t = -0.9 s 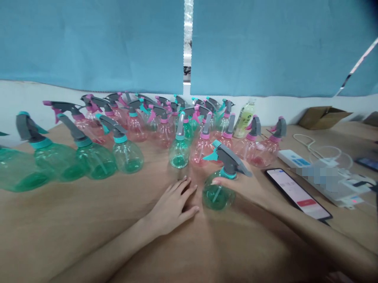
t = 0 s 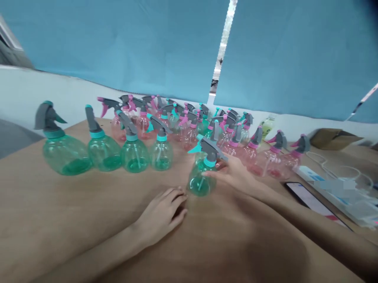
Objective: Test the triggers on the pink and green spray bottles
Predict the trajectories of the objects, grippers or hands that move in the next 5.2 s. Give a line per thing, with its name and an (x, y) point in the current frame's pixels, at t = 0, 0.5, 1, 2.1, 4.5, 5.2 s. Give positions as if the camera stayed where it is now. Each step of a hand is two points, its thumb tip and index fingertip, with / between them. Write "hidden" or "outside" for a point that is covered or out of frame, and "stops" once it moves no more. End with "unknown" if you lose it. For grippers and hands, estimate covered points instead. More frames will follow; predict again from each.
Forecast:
green spray bottle with grey and teal trigger: (204, 170) (186, 154) (185, 149) (186, 146) stops
green spray bottle with grey and teal trigger: (201, 155) (201, 155) (201, 155) (208, 152) (247, 182) (249, 181)
left hand: (185, 210)/(189, 200) (173, 203)/(177, 199) (172, 203)/(177, 198) (193, 200)/(197, 198) (217, 198)/(216, 180) (217, 198)/(216, 180)
right hand: (205, 174)/(208, 163) (182, 152)/(190, 148) (180, 146)/(189, 145) (206, 152)/(214, 146) (249, 173)/(237, 153) (250, 174)/(241, 156)

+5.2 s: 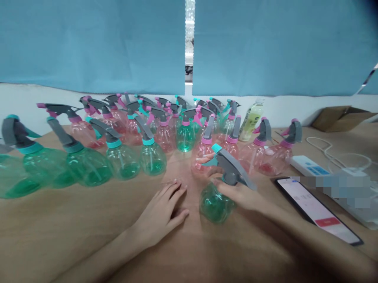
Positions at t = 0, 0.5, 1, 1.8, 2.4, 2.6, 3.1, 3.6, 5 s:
right hand: (216, 184)/(205, 162) (218, 183)/(207, 164) (216, 181)/(211, 181) (218, 182)/(208, 166) (221, 182)/(215, 167) (223, 183)/(219, 173) (219, 180)/(209, 174) (217, 179)/(203, 162) (219, 178)/(206, 167)

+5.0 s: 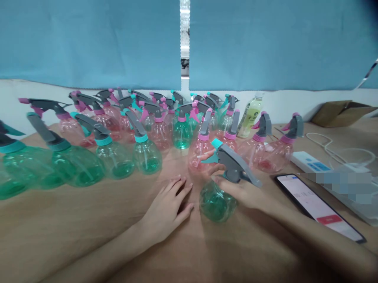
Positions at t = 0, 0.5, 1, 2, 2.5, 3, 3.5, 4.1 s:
right hand: (216, 176)/(201, 165) (216, 177)/(203, 161) (217, 176)/(211, 169) (213, 177)/(206, 155) (213, 176)/(203, 159) (214, 177)/(208, 163) (216, 177)/(207, 163) (217, 178)/(202, 156)

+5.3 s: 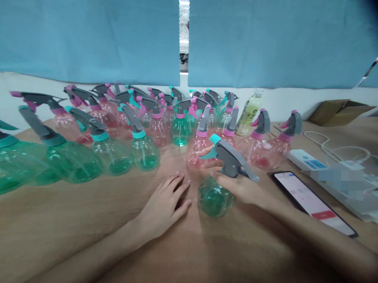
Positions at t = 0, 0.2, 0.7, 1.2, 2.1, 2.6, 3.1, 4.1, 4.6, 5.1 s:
green spray bottle with grey and teal trigger: (220, 183) (220, 182) (220, 183) (220, 183) (220, 183) (219, 182) (218, 182) (175, 155) (171, 146) (173, 143)
left hand: (191, 201)/(191, 182) (190, 201)/(191, 182) (190, 201)/(191, 182) (190, 201)/(191, 182) (190, 201)/(191, 182) (190, 201)/(191, 182) (191, 201)/(191, 182) (143, 214)/(150, 195) (143, 213)/(150, 194) (151, 210)/(158, 195)
right hand: (214, 172)/(203, 164) (210, 172)/(197, 156) (206, 173)/(200, 171) (207, 174)/(204, 178) (212, 177)/(202, 174) (213, 172)/(213, 176) (204, 175)/(206, 164) (166, 162)/(184, 153) (161, 150)/(177, 140) (198, 145)/(206, 142)

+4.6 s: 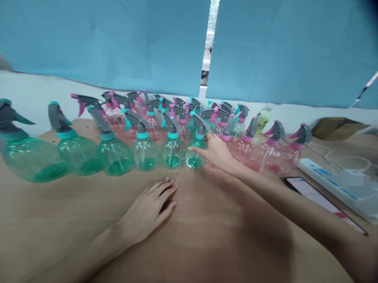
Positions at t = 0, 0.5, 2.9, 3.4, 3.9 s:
pink spray bottle with grey and pink trigger: (223, 142) (223, 142) hidden (259, 171) (256, 172)
left hand: (175, 203)/(178, 187) (183, 200)/(186, 188) (224, 203)/(221, 180) stops
right hand: (190, 148)/(202, 141) (225, 145)/(230, 144) unknown

